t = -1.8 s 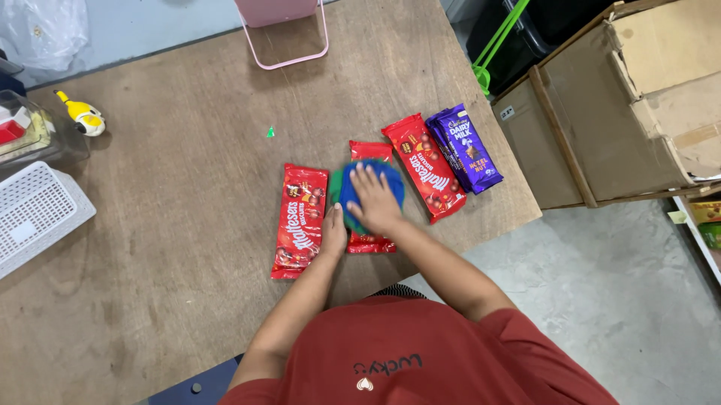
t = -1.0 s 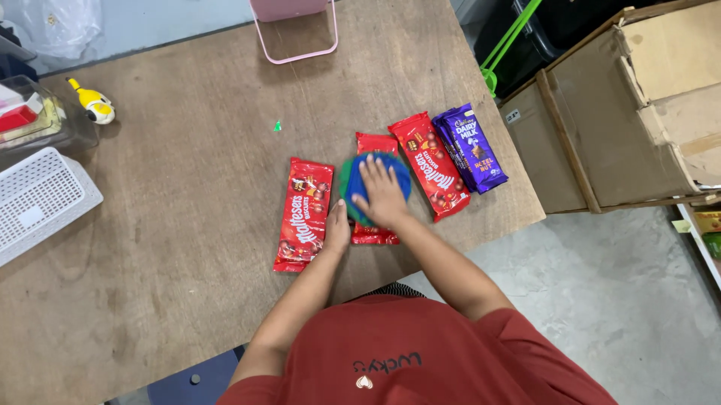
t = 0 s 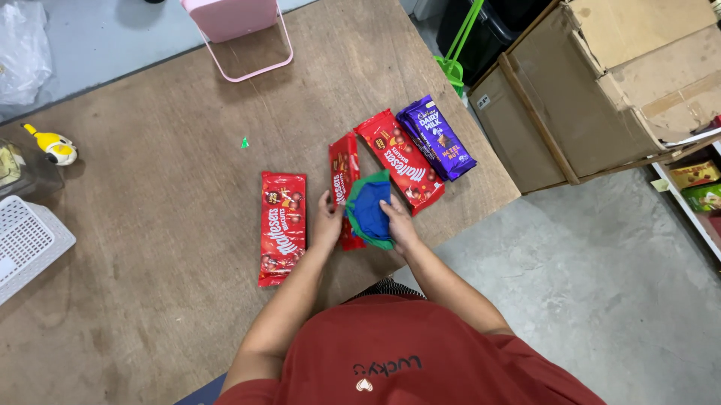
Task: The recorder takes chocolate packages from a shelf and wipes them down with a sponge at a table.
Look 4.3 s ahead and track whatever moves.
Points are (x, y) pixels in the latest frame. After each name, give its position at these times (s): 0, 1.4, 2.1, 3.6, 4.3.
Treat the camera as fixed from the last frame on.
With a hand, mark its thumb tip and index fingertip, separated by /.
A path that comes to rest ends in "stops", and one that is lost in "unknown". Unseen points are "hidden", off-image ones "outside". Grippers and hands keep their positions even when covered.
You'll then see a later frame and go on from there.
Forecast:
blue and green round sponge cloth: (371, 209) (347, 194) (347, 212) (351, 190) (352, 185)
red Maltesers biscuit pack: (283, 228) (283, 228) (283, 228) (283, 228) (293, 239)
red Maltesers biscuit pack: (346, 188) (354, 213) (351, 213) (352, 232) (352, 232)
left hand: (341, 202)/(332, 192) (350, 229)/(335, 215) (348, 231)/(335, 215) (330, 227)/(322, 213) (301, 218)/(285, 204)
right hand: (381, 201)/(375, 191) (340, 214)/(338, 185) (348, 233)/(346, 204) (342, 201)/(351, 167) (354, 193)/(352, 180)

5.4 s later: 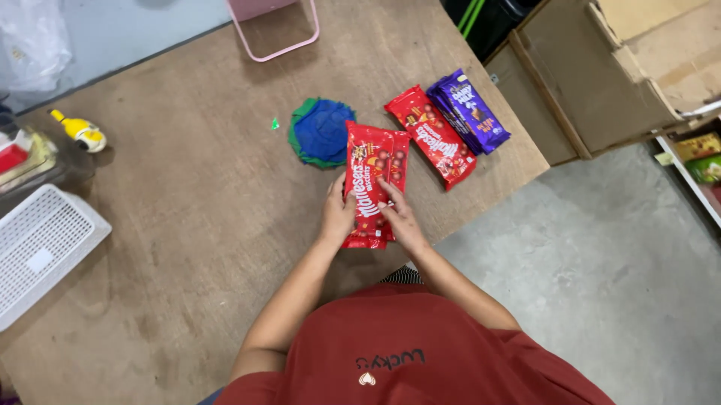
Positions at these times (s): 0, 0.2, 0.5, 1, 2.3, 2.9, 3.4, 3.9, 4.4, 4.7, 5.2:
red Maltesers biscuit pack: (370, 185) (377, 182) (379, 187) (370, 190) (567, 373) (690, 404) outside outside outside outside outside
left hand: (351, 191)/(347, 171) (364, 190)/(359, 166) (365, 192)/(355, 168) (361, 190)/(356, 175) (560, 364)/(563, 348) (693, 392)/(694, 385) outside outside outside outside outside
right hand: (381, 205)/(381, 180) (388, 196)/(388, 176) (390, 199)/(396, 179) (381, 203)/(382, 189) outside/(593, 393) outside outside outside outside outside outside

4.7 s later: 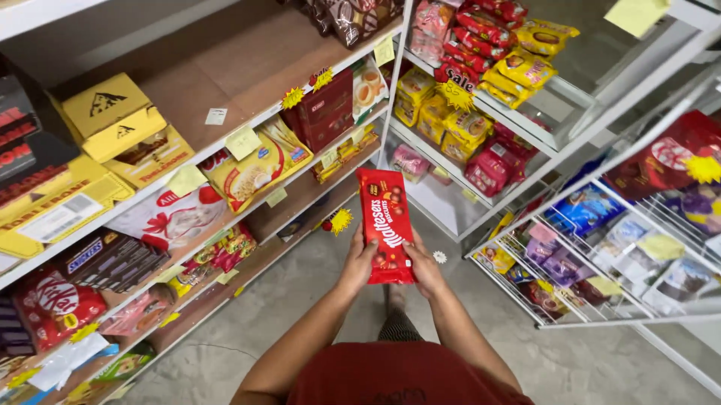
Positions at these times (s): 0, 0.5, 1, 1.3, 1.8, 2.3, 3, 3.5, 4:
red Maltesers biscuit pack: (386, 225) (366, 101) (305, 47) (298, 41) (294, 40) (295, 46) (300, 45) stops
left hand: (376, 241)/(366, 220) (368, 119)/(348, 104) (303, 50)/(294, 45) (296, 60)/(290, 53) (297, 59)/(286, 49) (293, 61)/(284, 60) (296, 61)/(287, 60) (289, 65)/(281, 67) (292, 65)/(287, 64)
right hand: (405, 243)/(405, 223) (388, 110)/(380, 98) (320, 45)/(312, 35) (313, 39)/(306, 32) (310, 40)/(299, 37) (315, 42)/(303, 35) (320, 42)/(307, 27) stops

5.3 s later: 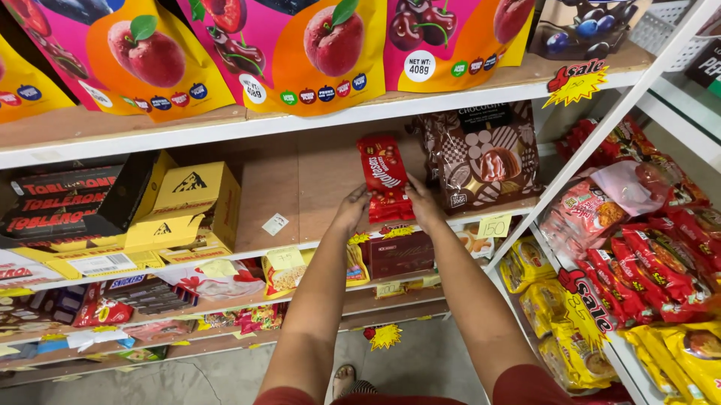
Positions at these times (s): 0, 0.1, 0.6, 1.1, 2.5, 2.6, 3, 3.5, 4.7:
left hand: (371, 192)/(369, 182) (371, 192)/(370, 182) (370, 191)/(369, 181) (370, 191)/(368, 182) (346, 256)/(336, 237) (332, 291)/(319, 273) outside outside unknown
right hand: (406, 186)/(405, 171) (405, 185)/(404, 170) (404, 183)/(401, 170) (404, 183)/(402, 170) (401, 243)/(416, 216) (379, 269)/(390, 240) (235, 404)/(230, 368) outside outside

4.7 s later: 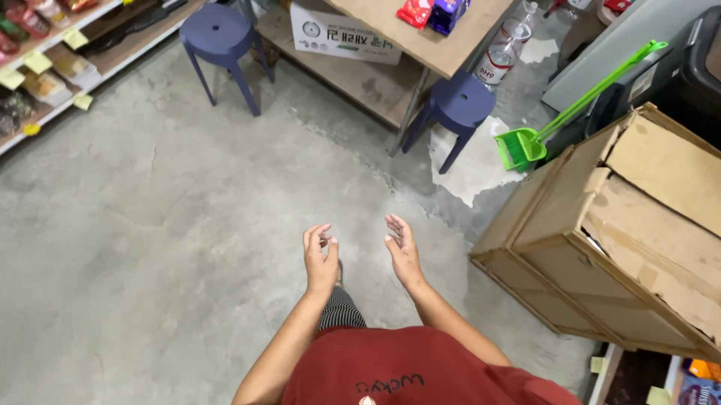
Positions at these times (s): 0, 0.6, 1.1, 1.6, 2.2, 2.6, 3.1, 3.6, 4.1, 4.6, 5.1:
red Maltesers biscuit pack: (418, 8) (418, 8) (418, 8) (418, 8) (418, 8) (418, 8) (338, 15) (321, 18) (317, 15) (325, 14) (322, 9)
left hand: (335, 241)/(331, 226) (306, 84)/(300, 64) outside outside outside outside outside outside outside outside outside
right hand: (387, 238)/(392, 216) (347, 85)/(358, 64) outside outside outside outside outside outside outside outside outside

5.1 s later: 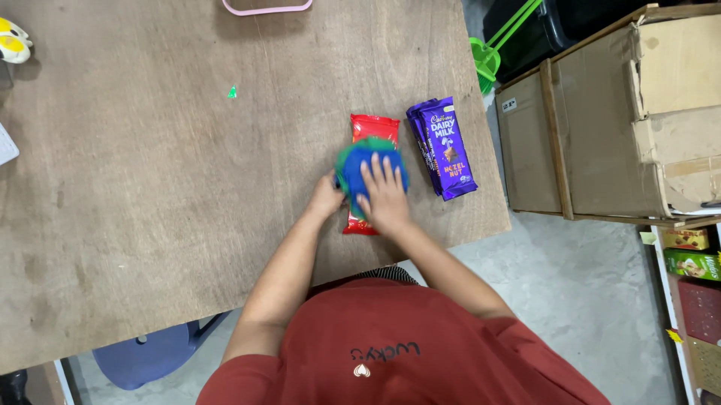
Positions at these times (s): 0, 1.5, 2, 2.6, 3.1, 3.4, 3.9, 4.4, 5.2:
blue and green round sponge cloth: (371, 174) (385, 179) (402, 181) (369, 129) (372, 180) (371, 181) (362, 171) (346, 160) (346, 160)
red Maltesers biscuit pack: (371, 174) (365, 155) (374, 161) (371, 172) (371, 161) (376, 163) (389, 167) (403, 175) (482, 224)
left hand: (351, 183)/(352, 169) (363, 181)/(350, 150) (384, 199)/(367, 160) (370, 203)/(348, 167) (374, 211)/(356, 172) (371, 217)/(356, 172) (345, 185)/(329, 163) (388, 194)/(377, 174) (469, 250)/(470, 227)
right hand: (359, 198)/(365, 163) (384, 179)/(384, 164) (400, 179)/(395, 171) (362, 141)/(370, 108) (372, 202)/(368, 173) (367, 204)/(366, 175) (373, 174)/(375, 159) (423, 191)/(425, 178) (475, 283)/(490, 258)

